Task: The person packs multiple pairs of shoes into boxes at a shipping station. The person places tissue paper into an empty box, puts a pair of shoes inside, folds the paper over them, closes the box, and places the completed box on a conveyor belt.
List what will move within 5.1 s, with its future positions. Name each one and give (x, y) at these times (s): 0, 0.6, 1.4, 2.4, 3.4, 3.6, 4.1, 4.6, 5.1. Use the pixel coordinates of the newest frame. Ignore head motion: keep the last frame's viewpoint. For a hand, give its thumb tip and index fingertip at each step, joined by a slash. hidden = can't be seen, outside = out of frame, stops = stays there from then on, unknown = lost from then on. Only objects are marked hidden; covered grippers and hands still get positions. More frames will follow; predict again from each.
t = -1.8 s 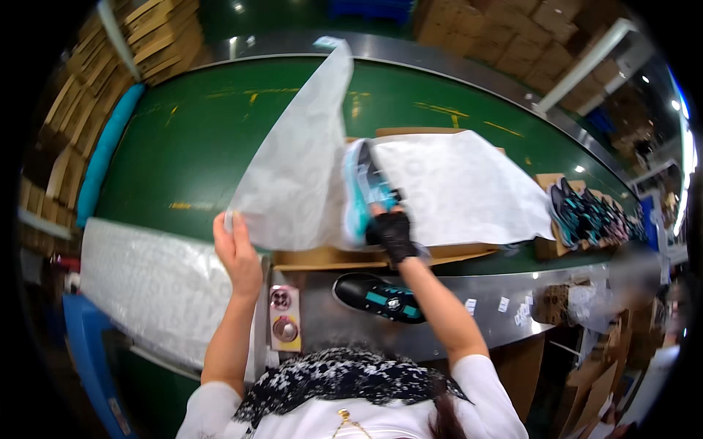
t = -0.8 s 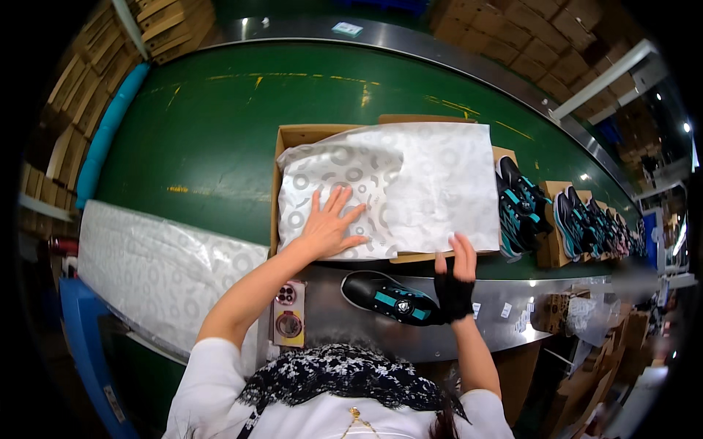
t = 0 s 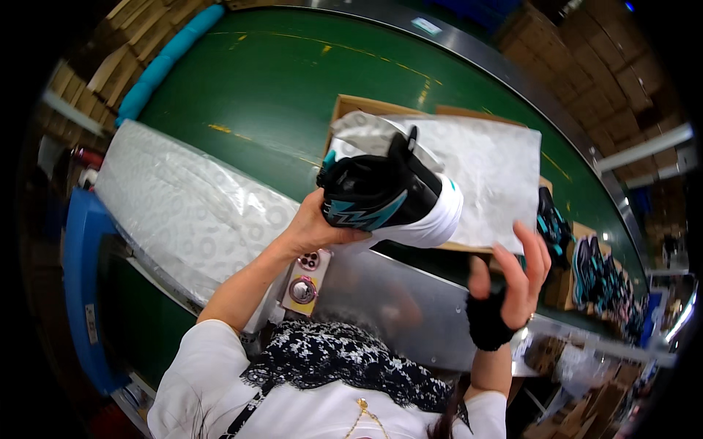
brown 361° kids shoe box: (417, 176) (430, 174) (396, 156) (402, 259) hidden hidden hidden hidden hidden
black and teal sneaker: (390, 201) (401, 174) hidden hidden hidden hidden hidden hidden hidden
black and teal sneaker: (546, 241) (546, 241) (546, 241) (546, 241) (491, 306) (451, 319) (396, 321) stops
black and teal sneaker: (556, 225) (556, 225) (556, 225) (556, 225) (517, 270) (491, 288) (433, 292) (426, 294) (426, 294)
brown 361° kids shoe box: (503, 198) (503, 198) (503, 198) (503, 198) (503, 198) (503, 198) (503, 198) (534, 248) (564, 258)
left hand: (366, 239)/(366, 200) (407, 168)/(406, 188) (349, 133)/(369, 143) (359, 271)/(363, 212) (473, 263)/(469, 239) (472, 256)/(466, 251) (449, 213)/(427, 191) (506, 255)/(494, 220) (491, 257)/(501, 234)
right hand: (474, 256)/(490, 241) (440, 253)/(444, 240) (455, 219)/(446, 183) (443, 219)/(482, 189) (511, 318)/(518, 294) (484, 336)/(495, 312) (445, 331)/(455, 317) (502, 306)/(510, 302) (547, 280)/(552, 273)

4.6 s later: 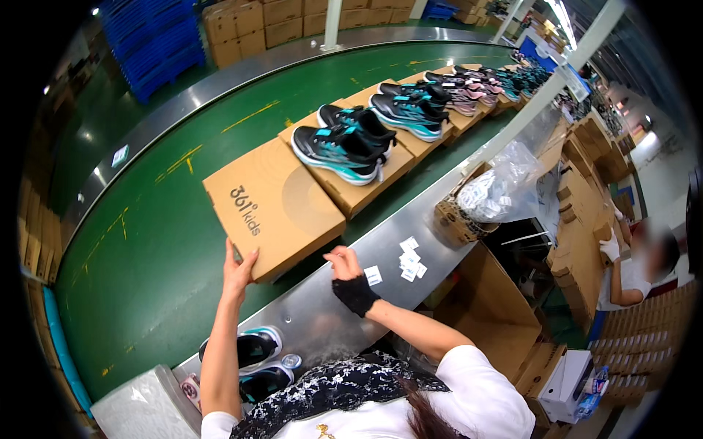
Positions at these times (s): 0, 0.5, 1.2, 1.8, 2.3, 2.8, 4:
black and teal sneaker: (264, 382) (264, 382) (264, 382) (264, 382) (264, 382) (264, 382) (190, 266)
brown 361° kids shoe box: (275, 209) (240, 213) (209, 244) (207, 249) (210, 248) (209, 309) (209, 309)
white patterned tissue sheet: hidden hidden hidden hidden (123, 408) (156, 256) (204, 256)
left hand: (258, 249)/(231, 237) (230, 280)/(216, 257) (179, 346)/(173, 339) (148, 360)/(148, 355) (108, 410)/(100, 403) (178, 309)/(156, 286) (133, 333)/(136, 330)
right hand: (327, 272)/(325, 262) (276, 234)/(293, 211) (217, 316)/(215, 300) (230, 314)/(230, 311) (229, 335)/(216, 325) (245, 200)/(253, 196) (201, 297)/(213, 294)

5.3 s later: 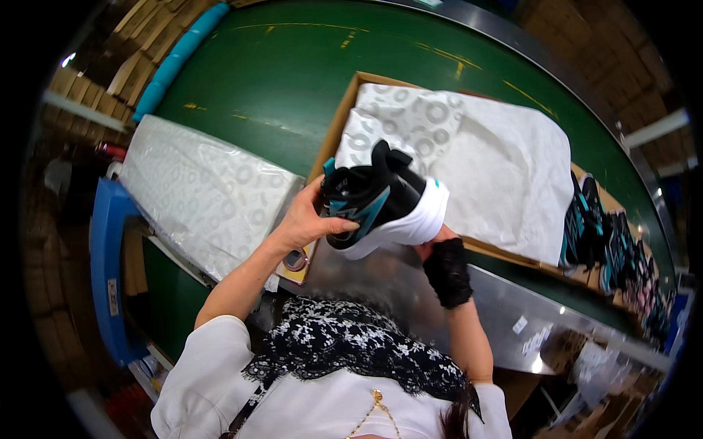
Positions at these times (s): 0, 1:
black and teal sneaker: (384, 206) (436, 163)
brown 361° kids shoe box: (434, 176) (461, 169)
left hand: (355, 230)/(349, 178) (433, 168)/(425, 182)
right hand: (431, 222)/(419, 212) (459, 240)/(470, 230)

